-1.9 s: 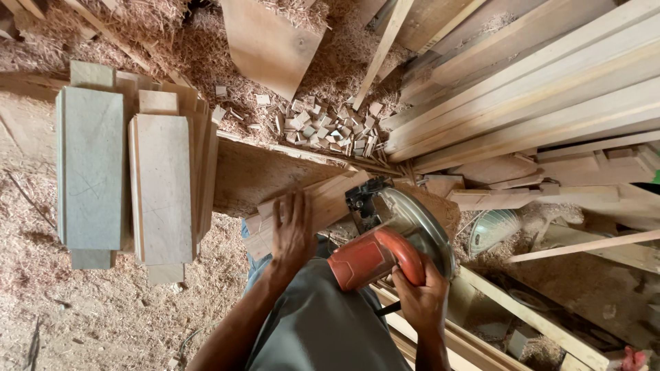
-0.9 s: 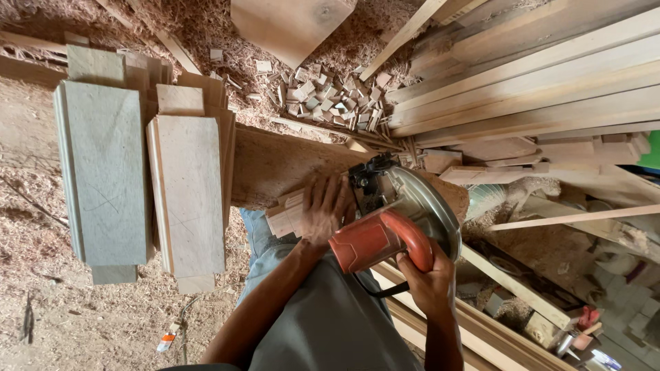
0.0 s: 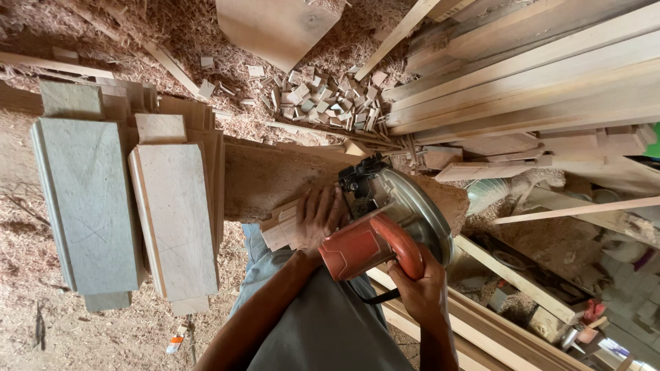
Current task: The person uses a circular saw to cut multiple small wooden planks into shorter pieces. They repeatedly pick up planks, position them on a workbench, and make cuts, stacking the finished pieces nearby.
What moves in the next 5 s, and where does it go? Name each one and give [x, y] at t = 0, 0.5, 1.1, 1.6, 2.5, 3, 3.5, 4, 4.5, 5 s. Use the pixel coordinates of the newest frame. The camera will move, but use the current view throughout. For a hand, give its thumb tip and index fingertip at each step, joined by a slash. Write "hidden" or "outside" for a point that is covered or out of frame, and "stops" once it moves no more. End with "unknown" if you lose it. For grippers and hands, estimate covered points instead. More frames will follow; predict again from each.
circular saw with red handle: [387, 222] [385, 216] [383, 211] [382, 202] [434, 245] [467, 245] [463, 252] [413, 245] [400, 230] [395, 227]
short wooden plank with tenon ends: [323, 215] [322, 217] [321, 216] [317, 213] [319, 212] [306, 191] [323, 207] [327, 216] [321, 211] [321, 213]
left hand: [345, 213]/[336, 189] [343, 211]/[337, 190] [341, 216]/[338, 189] [346, 223]/[335, 189] [338, 223]/[323, 188] [316, 209]/[311, 194] [336, 229]/[324, 196] [353, 222]/[339, 191] [347, 217]/[339, 186] [354, 221]/[340, 188]
right hand: [391, 263]/[394, 248] [390, 258]/[393, 241] [388, 256]/[393, 228] [380, 242]/[388, 216] [430, 272]/[443, 252] [461, 269]/[472, 250] [456, 278]/[466, 257] [409, 274]/[417, 252] [402, 267]/[408, 245] [402, 268]/[407, 247]

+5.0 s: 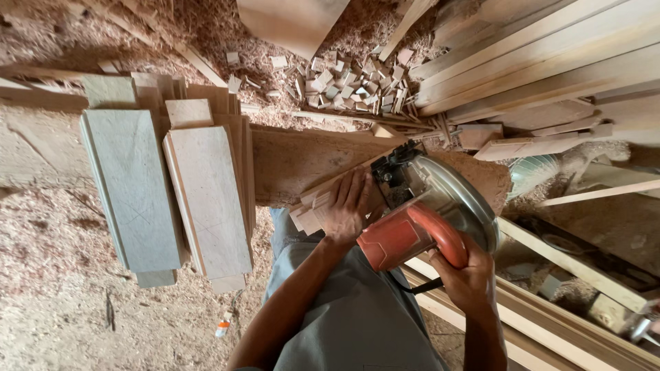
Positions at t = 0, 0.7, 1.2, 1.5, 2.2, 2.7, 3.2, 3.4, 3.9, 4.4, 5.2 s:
circular saw with red handle: [425, 210] [418, 198] [414, 188] [414, 183] [403, 175] [480, 226] [492, 230] [469, 228] [421, 214] [408, 207] [404, 197]
short wooden plank with tenon ends: [349, 198] [346, 193] [347, 190] [348, 191] [340, 201] [362, 197] [353, 178] [362, 194] [346, 200] [334, 194] [332, 195]
left hand: [382, 206]/[368, 173] [363, 197]/[369, 173] [365, 201]/[369, 171] [367, 201]/[368, 171] [370, 208]/[364, 177] [364, 218]/[361, 184] [349, 197]/[339, 155] [371, 203]/[352, 162] [370, 194]/[360, 168] stops
right hand: [433, 253]/[438, 230] [425, 242]/[430, 218] [420, 232]/[426, 205] [418, 229]/[423, 211] [402, 209]/[406, 187] [478, 260]/[487, 236] [495, 262]/[501, 243] [471, 261]/[475, 243] [428, 247]/[430, 227] [418, 249]/[423, 232] [414, 242]/[418, 218]

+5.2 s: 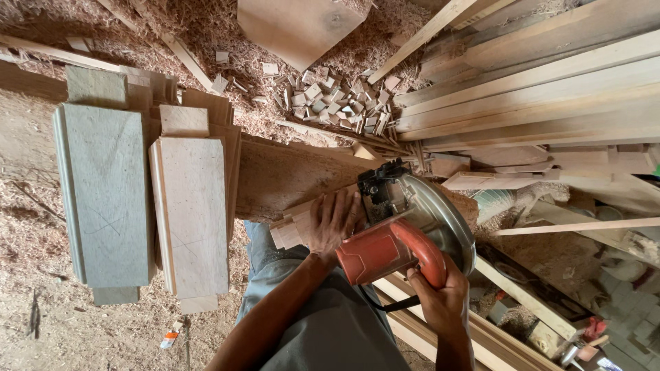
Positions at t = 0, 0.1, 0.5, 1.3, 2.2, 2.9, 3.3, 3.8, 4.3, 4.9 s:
circular saw with red handle: [404, 225] [406, 224] [406, 217] [443, 251] [524, 279] [505, 269] [491, 264] [492, 262] [492, 261] [488, 256]
short wooden plank with tenon ends: [332, 216] [334, 216] [338, 217] [347, 214] [405, 268] [405, 268] [405, 268] [407, 271] [395, 276] [388, 258]
left hand: [363, 216]/[356, 192] [362, 216]/[356, 191] [359, 222]/[358, 192] [365, 218]/[349, 188] [482, 278]/[526, 252] [510, 271]/[543, 247] [450, 208]/[446, 167] [362, 229]/[365, 191] [355, 231]/[334, 182] [350, 222]/[337, 188]
right hand: [412, 271]/[417, 247] [412, 270]/[415, 250] [411, 261]/[417, 235] [449, 284]/[458, 266] [473, 309]/[472, 294] [496, 301]/[489, 277] [493, 282]/[496, 263] [492, 271]/[503, 255] [495, 265]/[508, 251] [493, 260]/[503, 246]

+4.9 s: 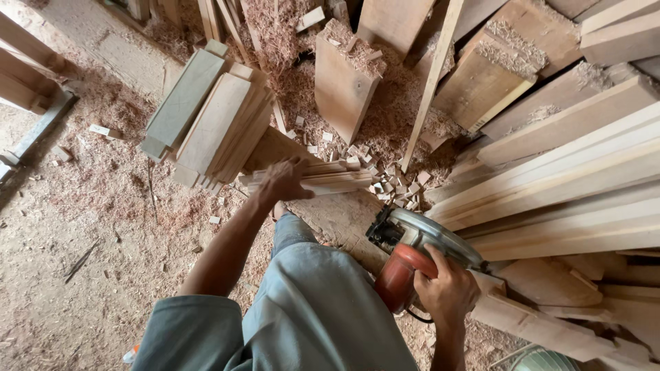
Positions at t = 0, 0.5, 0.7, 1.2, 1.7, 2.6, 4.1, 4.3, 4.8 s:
circular saw with red handle: [416, 256] [418, 252] [419, 252] [415, 263] [375, 231] [342, 205] [343, 184] [343, 179] [347, 159]
short wooden plank with tenon ends: [309, 176] [306, 174] [311, 179] [314, 189] [303, 166] [291, 160] [293, 162] [294, 159] [299, 176]
left hand: [312, 199]/[313, 169] [312, 199]/[310, 154] [319, 201]/[321, 161] [319, 212]/[331, 175] [332, 202]/[327, 171] [326, 214]/[328, 181] [318, 207]/[327, 184] [320, 211]/[327, 185] [327, 228]/[332, 199]
right hand: [422, 266]/[428, 245] [421, 267]/[426, 241] [419, 271]/[424, 247] [404, 285]/[410, 256] [366, 248]/[378, 239] [331, 230]/[345, 219] [331, 209]/[346, 194] [333, 204]/[346, 188] [339, 184]/[350, 173]

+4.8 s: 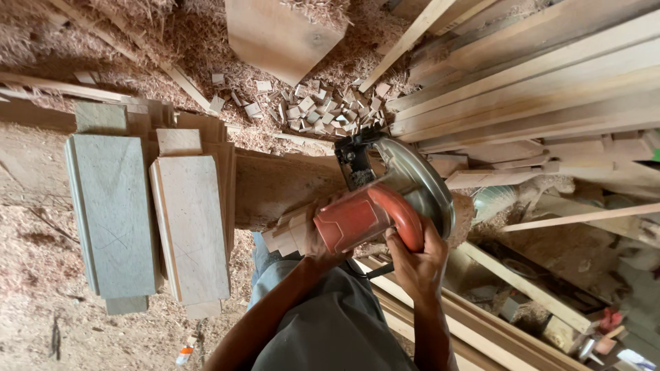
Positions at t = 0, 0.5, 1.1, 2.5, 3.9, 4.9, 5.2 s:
circular saw with red handle: [386, 198] [452, 262] [439, 251] [391, 232] [387, 214] [461, 259] [465, 255]
short wooden plank with tenon ends: [328, 225] [338, 217] [339, 211] [328, 223] [330, 226] [316, 176] [330, 218]
left hand: [356, 235]/[347, 203] [345, 231]/[344, 200] [350, 227]/[342, 188] [353, 224]/[346, 200] [353, 230]/[348, 201] [349, 202]/[313, 186] [341, 220]/[342, 225]
right hand: [393, 235]/[400, 219] [458, 292]/[466, 278] [444, 284]/[447, 267] [400, 272]/[406, 248] [397, 255]/[402, 232] [458, 286]/[470, 269] [463, 287]/[471, 266]

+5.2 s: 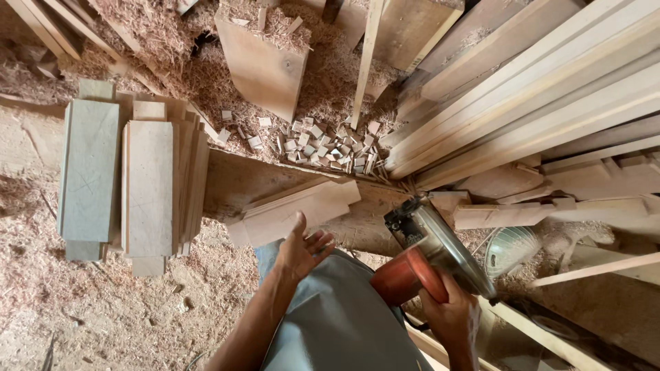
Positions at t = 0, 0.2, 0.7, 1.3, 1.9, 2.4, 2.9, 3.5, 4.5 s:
circular saw with red handle: [427, 256] [428, 252] [366, 230] [330, 221] [330, 221] [331, 215] [327, 205] [368, 240] [365, 232]
short wooden plank with tenon ends: [296, 214] [300, 214] [293, 213] [287, 219] [287, 227] [289, 226] [287, 223] [293, 216] [298, 203]
left hand: [303, 214]/[311, 226] [324, 232]/[301, 212] [317, 223]/[298, 190] [311, 232]/[302, 198] [305, 223]/[305, 202] [300, 221]/[307, 203] [308, 230]/[306, 203] [312, 232]/[307, 199] [317, 214]/[302, 182]
right hand: [425, 289]/[434, 267] [425, 284]/[435, 261] [368, 262]/[373, 242] [334, 258]/[337, 233] [334, 259]/[340, 233] [335, 253]/[343, 229] [330, 240]/[337, 218] [376, 273]/[385, 258] [367, 262]/[376, 250]

